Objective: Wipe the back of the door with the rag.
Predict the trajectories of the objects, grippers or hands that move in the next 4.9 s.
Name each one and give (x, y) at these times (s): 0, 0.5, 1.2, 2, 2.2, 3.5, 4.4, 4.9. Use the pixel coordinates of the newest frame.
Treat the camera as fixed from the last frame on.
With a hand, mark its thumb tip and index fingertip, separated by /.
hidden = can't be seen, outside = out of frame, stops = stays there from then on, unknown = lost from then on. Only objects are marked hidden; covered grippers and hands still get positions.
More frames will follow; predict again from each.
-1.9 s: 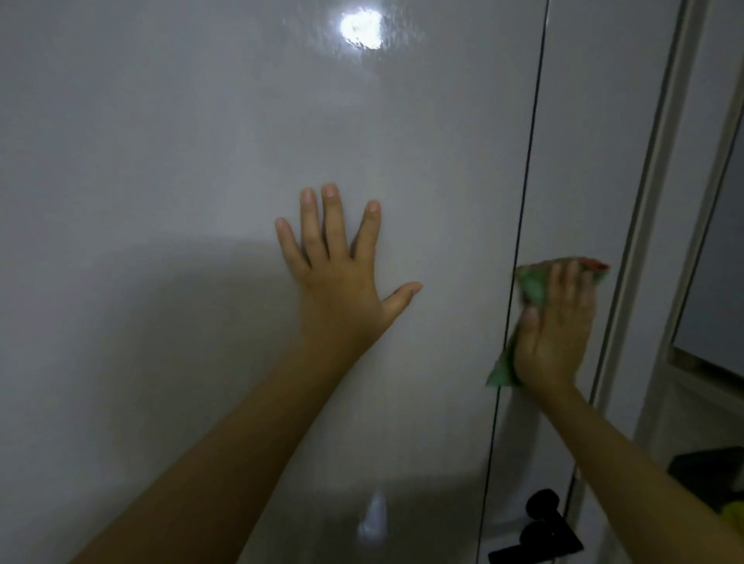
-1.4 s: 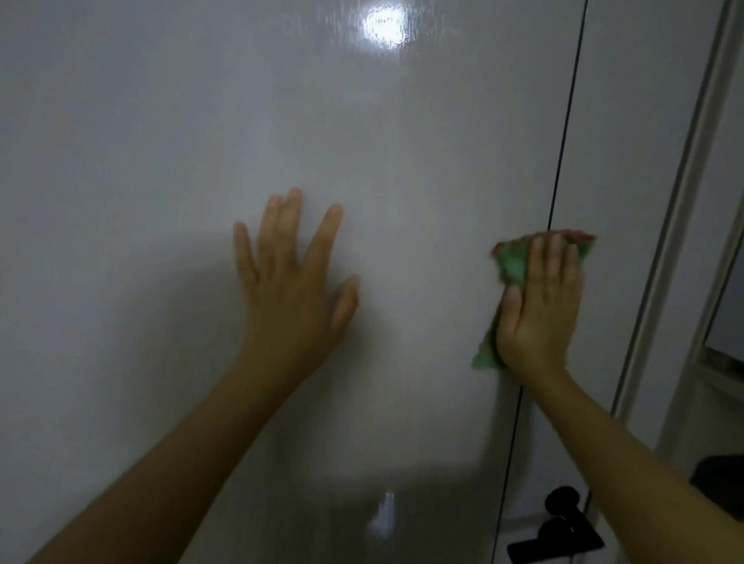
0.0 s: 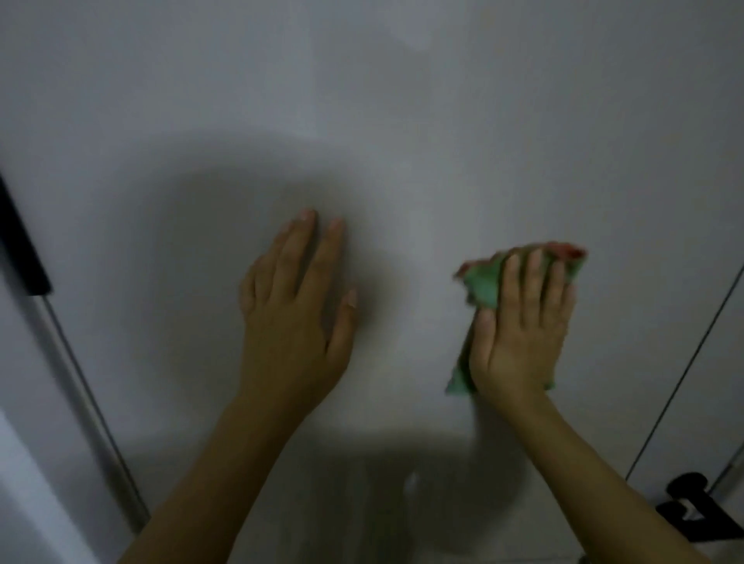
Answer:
green rag with red edge: (514, 314) (485, 298) (290, 338) (202, 318) (185, 375) (381, 350) (293, 430) (226, 481)
left hand: (348, 286)/(329, 220) (287, 309)/(271, 249) (177, 349)/(152, 287) (88, 392)/(50, 340) (94, 396)/(47, 345) (248, 407)/(221, 357) (173, 491)/(147, 440) (139, 519)/(95, 487)
right hand: (488, 296)/(519, 245) (470, 268)/(518, 230) (260, 332)/(242, 286) (177, 311)/(153, 259) (168, 378)/(119, 348) (340, 340)/(355, 288) (248, 439)/(244, 393) (185, 494)/(152, 464)

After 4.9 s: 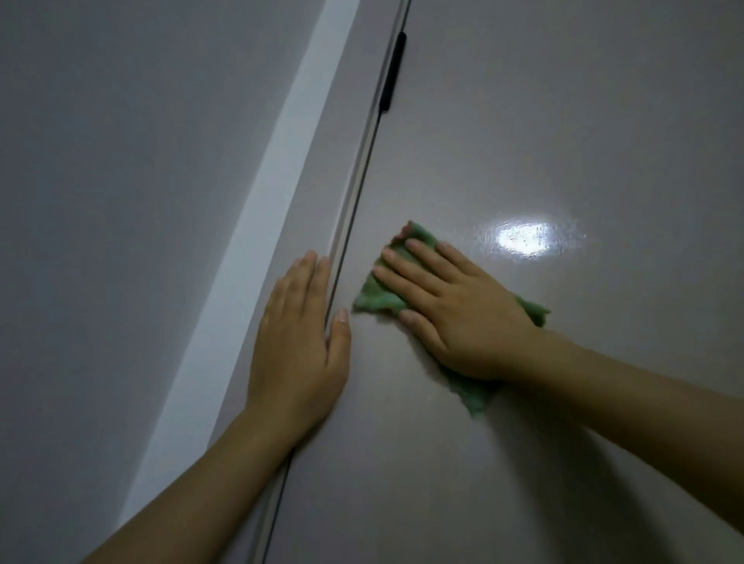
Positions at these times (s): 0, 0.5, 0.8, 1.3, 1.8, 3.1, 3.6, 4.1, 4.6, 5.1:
green rag with red edge: (445, 315) (451, 368) (462, 332) (561, 392) (703, 420) outside outside outside outside outside
left hand: (343, 310)/(324, 253) (335, 329)/(314, 270) (348, 337)/(341, 281) (367, 327)/(348, 278) (563, 336)/(526, 266) outside/(739, 275) outside/(741, 278) outside outside outside
right hand: (397, 309)/(378, 261) (401, 361)/(381, 312) (413, 315)/(409, 262) (505, 370)/(494, 313) (640, 397)/(612, 335) outside outside outside outside outside

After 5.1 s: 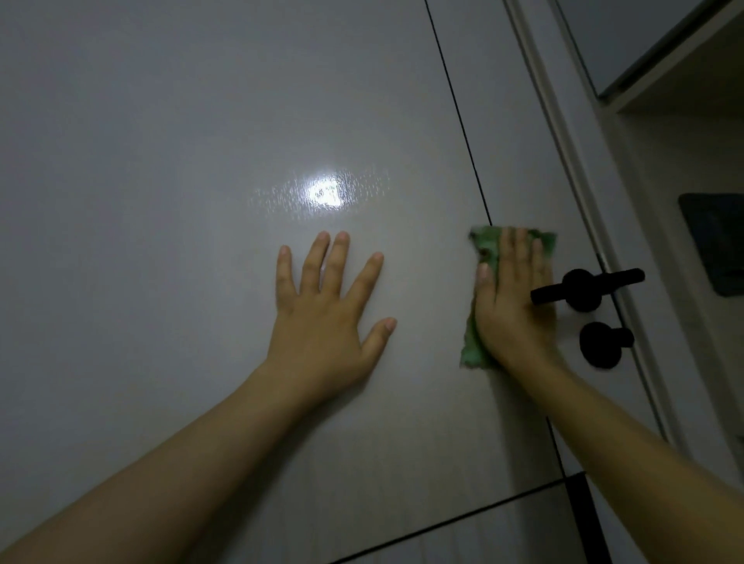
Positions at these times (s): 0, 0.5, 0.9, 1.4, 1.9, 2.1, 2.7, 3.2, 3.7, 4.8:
green rag with red edge: (509, 298) (493, 426) (554, 459) (558, 478) (606, 467) (598, 455) (476, 479) (438, 406) (389, 364) (241, 358)
left hand: (392, 313)/(377, 241) (394, 313)/(377, 242) (393, 316)/(376, 244) (398, 318)/(382, 258) (439, 363)/(429, 308) (432, 360)/(427, 306) (400, 354)/(412, 300) (254, 382)/(265, 317) (209, 373)/(228, 302) (100, 423)/(113, 365)
right hand: (487, 265)/(510, 229) (452, 398)/(456, 342) (518, 421)/(532, 369) (520, 443)/(532, 391) (566, 438)/(573, 386) (560, 419)/(576, 371) (434, 469)/(428, 405) (395, 402)/(388, 341) (349, 351)/(348, 294) (193, 341)/(209, 274)

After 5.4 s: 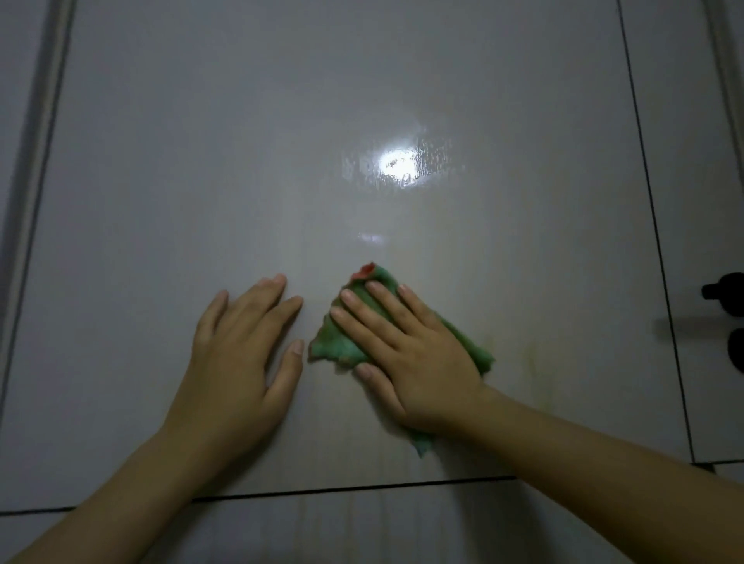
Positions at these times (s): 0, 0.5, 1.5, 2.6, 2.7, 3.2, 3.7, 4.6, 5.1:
green rag with red edge: (395, 352) (390, 370) (474, 446) (224, 374) (220, 383) (118, 500) (152, 537) (455, 502) (576, 488)
left hand: (300, 341)/(298, 302) (342, 366)/(345, 320) (524, 468)/(529, 397) (264, 360)/(251, 299) (263, 362)/(237, 302) (172, 463)/(147, 398) (203, 512)/(193, 438) (490, 506)/(501, 440) (613, 506)/(626, 445)
right hand: (357, 359)/(340, 302) (355, 370)/(348, 306) (594, 345)/(565, 307) (379, 394)/(359, 343) (350, 396)/(332, 344) (308, 403)/(300, 363) (305, 408)/(299, 364) (561, 508)/(560, 445) outside

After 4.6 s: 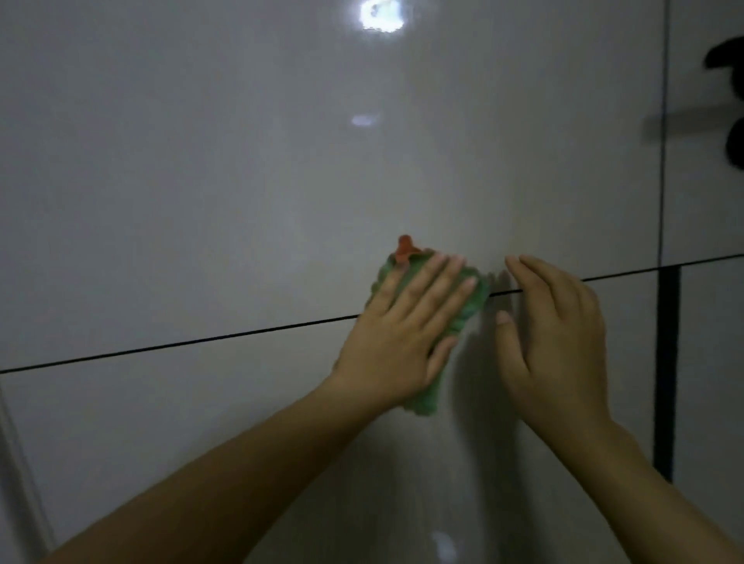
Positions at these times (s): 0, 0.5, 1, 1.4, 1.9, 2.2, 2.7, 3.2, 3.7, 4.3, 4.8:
green rag with red edge: (416, 326) (536, 303) (610, 246) (628, 225) (648, 279) (644, 404) (692, 475) (686, 520) (703, 489) (648, 415) (600, 324)
left hand: (449, 324)/(460, 267) (569, 313)/(591, 258) (653, 256)/(672, 195) (676, 235)/(691, 177) (696, 291)/(718, 240) (677, 423)/(701, 376) (736, 505)/outside (734, 560)/outside outside (690, 441)/(719, 394) (643, 340)/(661, 284)
right hand: (507, 311)/(515, 260) (616, 415)/(644, 371) (671, 423)/(677, 393) (711, 435)/(699, 396) (684, 440)/(700, 413) (707, 486)/(719, 464) outside outside outside (700, 527)/(716, 494) (664, 489)/(675, 453)

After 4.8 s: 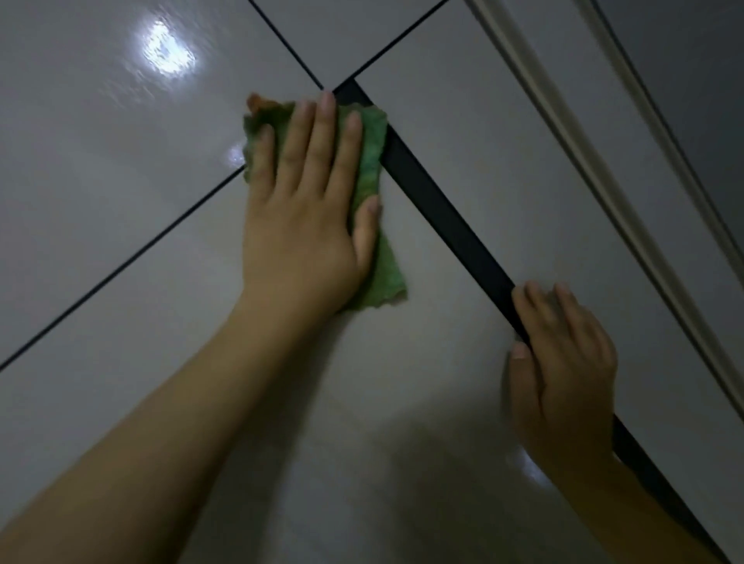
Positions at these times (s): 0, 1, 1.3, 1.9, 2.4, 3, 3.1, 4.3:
green rag with red edge: (322, 203) (306, 310) (450, 325) (310, 428) (177, 431) (94, 453) (169, 536) outside
left hand: (374, 189)/(346, 111) (347, 306)/(325, 235) (488, 331)/(485, 262) (343, 420)/(323, 353) (218, 419)/(184, 354) (147, 424)/(74, 376) (215, 505)/(169, 445) (75, 550)/(21, 497)
right hand: (524, 337)/(523, 287) (469, 377)/(458, 327) (508, 373)/(522, 316) (402, 452)/(397, 390) (360, 478)/(377, 408) (271, 551)/(272, 470) outside/(249, 489) outside/(186, 539)

